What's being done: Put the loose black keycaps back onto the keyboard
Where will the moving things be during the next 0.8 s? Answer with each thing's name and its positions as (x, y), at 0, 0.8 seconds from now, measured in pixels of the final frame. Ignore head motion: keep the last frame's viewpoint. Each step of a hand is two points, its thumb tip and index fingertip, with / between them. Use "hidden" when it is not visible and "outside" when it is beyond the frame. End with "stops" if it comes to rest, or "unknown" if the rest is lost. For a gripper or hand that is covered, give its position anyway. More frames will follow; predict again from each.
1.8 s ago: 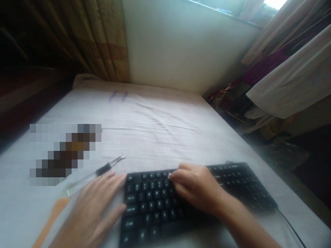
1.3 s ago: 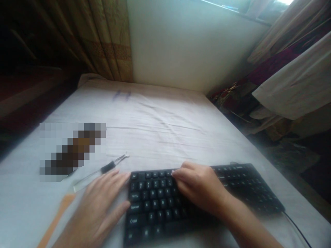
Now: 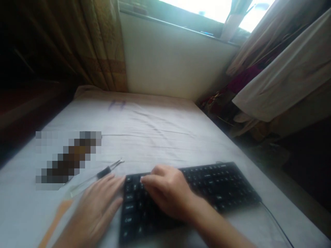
small pinkish-white cleaning wad: (142, 180) (203, 160)
left hand: (117, 201)/(123, 179) (114, 191)/(121, 175)
right hand: (148, 181)/(145, 183) (205, 162)/(200, 163)

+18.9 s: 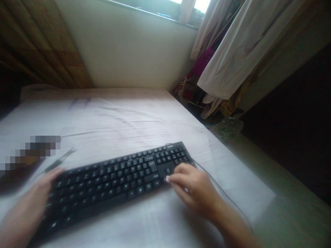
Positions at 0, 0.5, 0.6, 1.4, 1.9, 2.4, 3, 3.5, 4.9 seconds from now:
small pinkish-white cleaning wad: (168, 179) (163, 183) (164, 186) (148, 185) (139, 191) (130, 196) (118, 204) (101, 214) (91, 210)
right hand: (173, 181)/(168, 183) (169, 186)/(168, 194) (170, 186)/(166, 192) (154, 185)/(156, 193) (145, 188)/(144, 196) (129, 196)/(132, 204) (123, 200)/(125, 210) (108, 209)/(107, 217) (99, 203)/(101, 211)

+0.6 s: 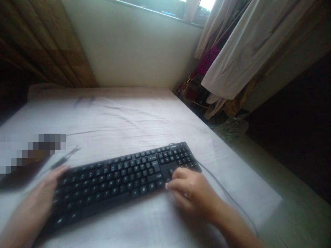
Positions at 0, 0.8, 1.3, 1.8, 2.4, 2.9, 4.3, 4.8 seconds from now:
small pinkish-white cleaning wad: (167, 186) (151, 184) (142, 190) (133, 195) (121, 202) (105, 211) (95, 207) (118, 195)
right hand: (173, 186)/(168, 192) (156, 184)/(158, 193) (148, 188)/(147, 195) (132, 195)/(135, 202) (126, 198)/(128, 208) (112, 207)/(110, 215) (102, 201)/(105, 209) (124, 190)/(127, 196)

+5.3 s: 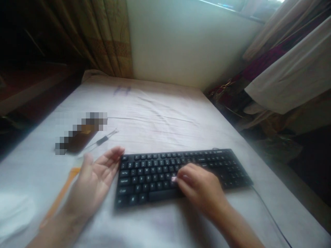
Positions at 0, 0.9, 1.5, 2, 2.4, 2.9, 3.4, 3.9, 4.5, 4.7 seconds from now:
small pinkish-white cleaning wad: (174, 179) (201, 176) (203, 166) (197, 167) (199, 168) (180, 169) (170, 172) (154, 173) (119, 180) (123, 178)
right hand: (179, 177)/(181, 183) (205, 174)/(204, 178) (207, 165)/(205, 168) (201, 167)/(197, 169) (204, 169)/(201, 172) (183, 170)/(180, 175) (174, 171)/(172, 177) (158, 174)/(157, 180) (123, 180)/(123, 184) (127, 177)/(128, 180)

